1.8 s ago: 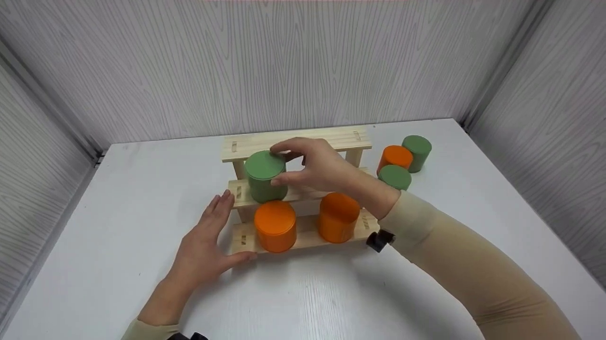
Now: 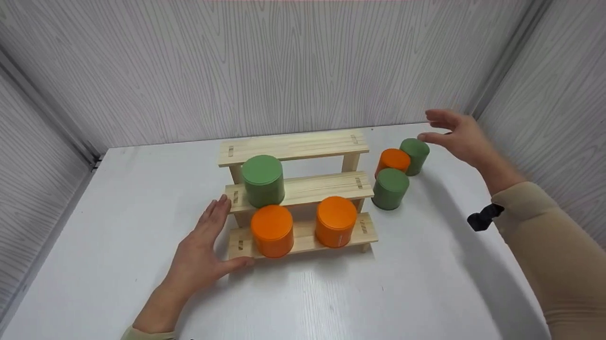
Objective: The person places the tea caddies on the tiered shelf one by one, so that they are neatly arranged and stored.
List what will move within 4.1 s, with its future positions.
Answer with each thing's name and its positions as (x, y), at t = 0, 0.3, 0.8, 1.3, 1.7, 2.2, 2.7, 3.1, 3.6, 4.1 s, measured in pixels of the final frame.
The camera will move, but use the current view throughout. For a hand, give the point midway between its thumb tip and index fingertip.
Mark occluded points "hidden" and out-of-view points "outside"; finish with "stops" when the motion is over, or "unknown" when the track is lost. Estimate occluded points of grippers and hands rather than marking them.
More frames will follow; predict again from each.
green tea caddy: (414, 156) (414, 156) (414, 156) (413, 156) (414, 155) (414, 155) (422, 160) (430, 164) (448, 148) (443, 133)
right hand: (417, 120) (418, 129) (415, 139) (413, 143) (410, 142) (411, 143) (419, 147) (430, 148) (450, 134) (447, 119)

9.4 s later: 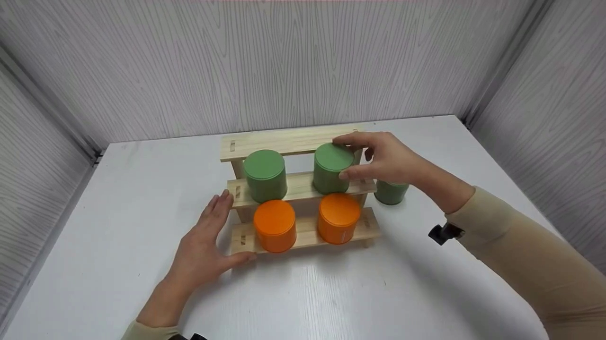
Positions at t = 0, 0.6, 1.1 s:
right hand: (332, 156) (352, 141) (387, 118)

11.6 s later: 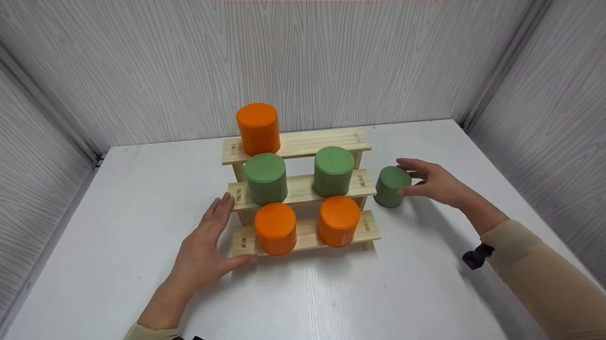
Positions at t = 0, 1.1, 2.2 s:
green tea caddy: (392, 186) (392, 186) (409, 162)
right hand: (392, 171) (393, 175) (411, 148)

